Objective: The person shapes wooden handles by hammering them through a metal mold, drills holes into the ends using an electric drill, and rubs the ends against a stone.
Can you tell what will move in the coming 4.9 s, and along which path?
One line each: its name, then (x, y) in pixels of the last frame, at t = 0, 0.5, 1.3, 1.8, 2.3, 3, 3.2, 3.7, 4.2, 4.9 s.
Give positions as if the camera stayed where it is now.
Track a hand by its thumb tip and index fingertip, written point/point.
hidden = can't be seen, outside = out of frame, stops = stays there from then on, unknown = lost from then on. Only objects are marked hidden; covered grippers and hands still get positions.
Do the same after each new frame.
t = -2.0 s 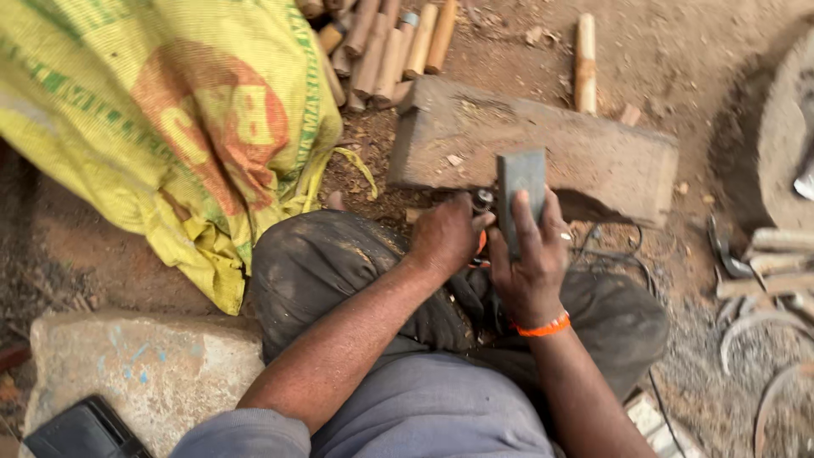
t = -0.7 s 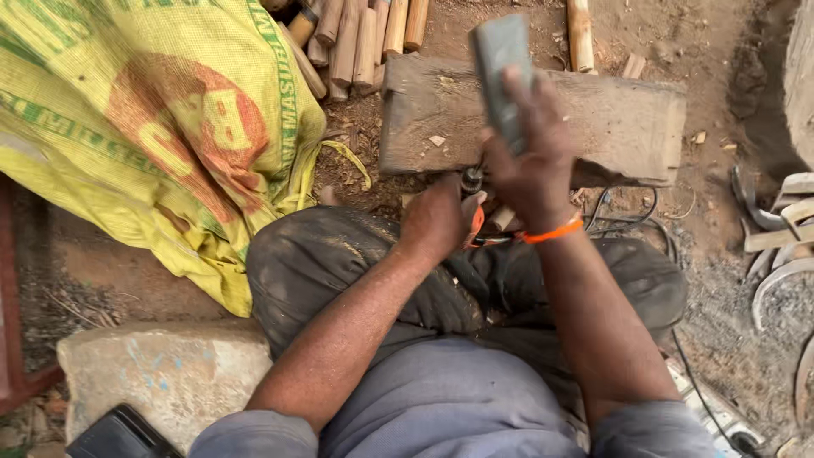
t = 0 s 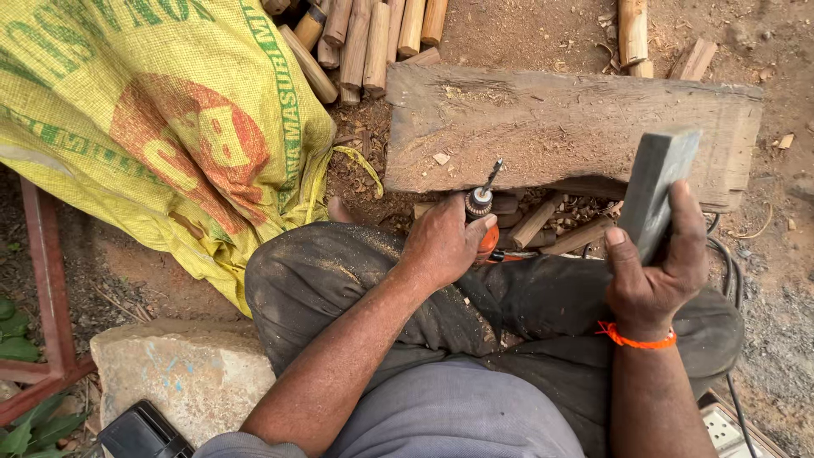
grey rectangular sharpening stone: (656, 193) (532, 185) (495, 111) (505, 135) (583, 132) (503, 216) (485, 110) (483, 134) (592, 123) (612, 217)
left hand: (493, 219)/(469, 208) (497, 217)/(470, 207) (493, 208)/(465, 193) (494, 210)/(469, 201) (495, 212)/(471, 205) (492, 213)/(467, 207) (481, 205)/(468, 195) (482, 198)/(462, 187) (489, 212)/(470, 204) (484, 214)/(463, 202)
right hand: (615, 227)/(679, 193) (514, 227)/(535, 184) (488, 170)/(497, 122) (493, 189)/(503, 137) (539, 183)/(570, 132) (483, 233)/(490, 193) (483, 175)/(486, 121) (476, 185)/(476, 132) (547, 175)/(597, 121) (579, 242)/(631, 210)

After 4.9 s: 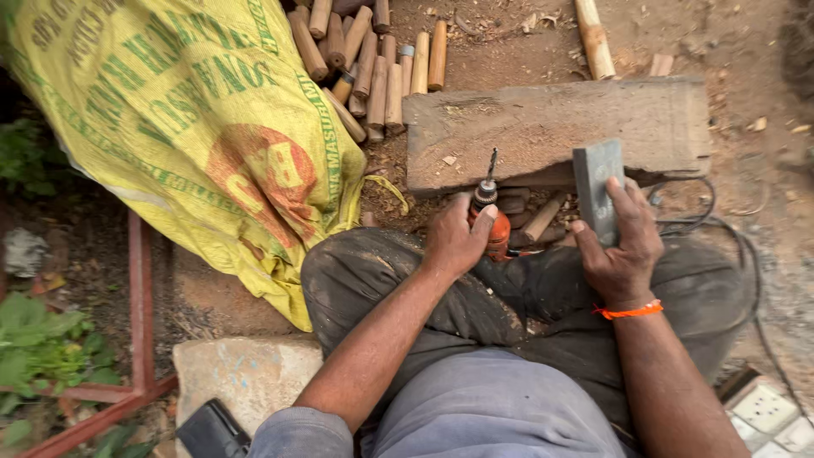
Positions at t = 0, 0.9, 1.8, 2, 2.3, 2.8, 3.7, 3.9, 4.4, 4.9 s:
grey rectangular sharpening stone: (600, 191) (596, 191) (631, 194) (632, 198) (611, 195) (520, 171) (517, 181) (501, 108) (505, 89) (506, 116)
left hand: (495, 208)/(477, 203) (505, 205)/(479, 203) (496, 205)/(480, 201) (504, 204)/(479, 201) (509, 201)/(487, 194) stops
right hand: (578, 219)/(613, 180) (575, 222)/(609, 181) (630, 212)/(646, 166) (618, 215)/(649, 171) (589, 225)/(633, 183) (509, 206)/(518, 159) (502, 205)/(507, 158) (502, 161)/(504, 108) (507, 137)/(511, 82) (499, 162)/(503, 110)

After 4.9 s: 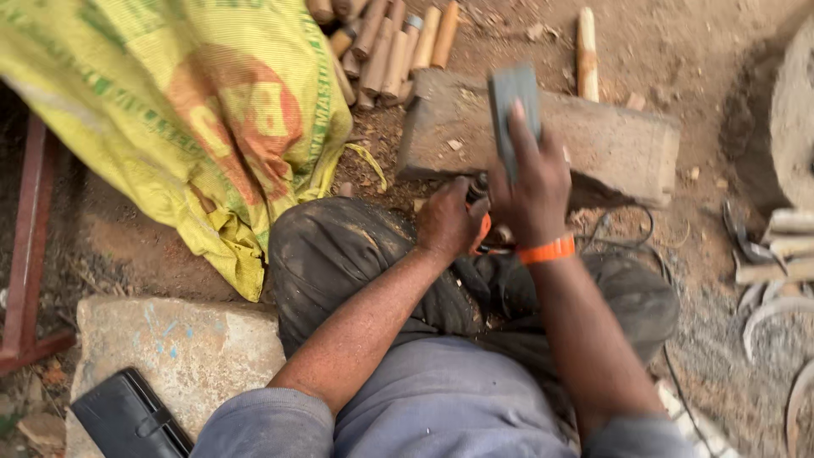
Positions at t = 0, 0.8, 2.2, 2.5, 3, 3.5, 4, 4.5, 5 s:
grey rectangular sharpening stone: (516, 118) (507, 148) (513, 134) (518, 180) (540, 175) (525, 188) (514, 147) (585, 186) (580, 188)
right hand: (498, 162)/(517, 112) (489, 177)/(506, 131) (499, 169)/(517, 121) (495, 194)/(523, 152) (520, 201)/(553, 155) (504, 205)/(533, 160) (492, 181)/(525, 129) (560, 213)/(603, 175) (555, 217)/(597, 182)

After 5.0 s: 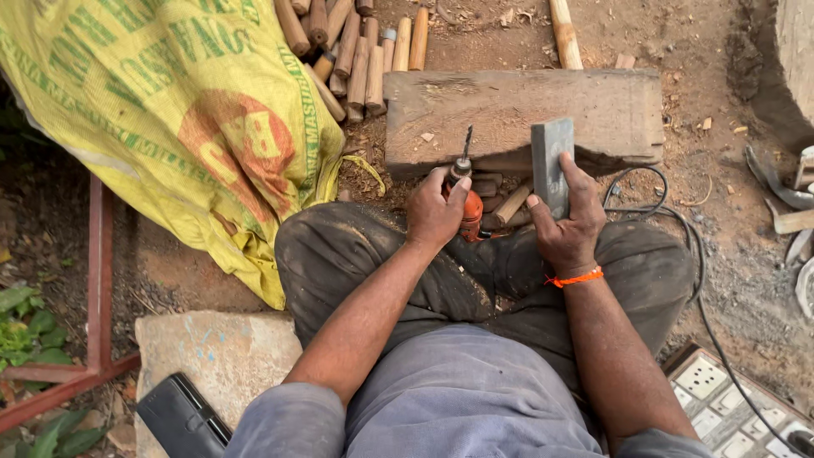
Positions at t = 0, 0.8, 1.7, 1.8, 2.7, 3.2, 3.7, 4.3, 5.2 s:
grey rectangular sharpening stone: (552, 167) (494, 161) (482, 157) (478, 135) (476, 100) (557, 157) (543, 162) (493, 144) (503, 65)
right hand: (535, 199)/(565, 159) (483, 191)/(495, 147) (470, 186)/(481, 143) (467, 165)/(478, 119) (467, 141)/(482, 91) (537, 185)/(571, 143) (524, 193)/(552, 149) (483, 181)/(494, 133) (492, 114)/(507, 66)

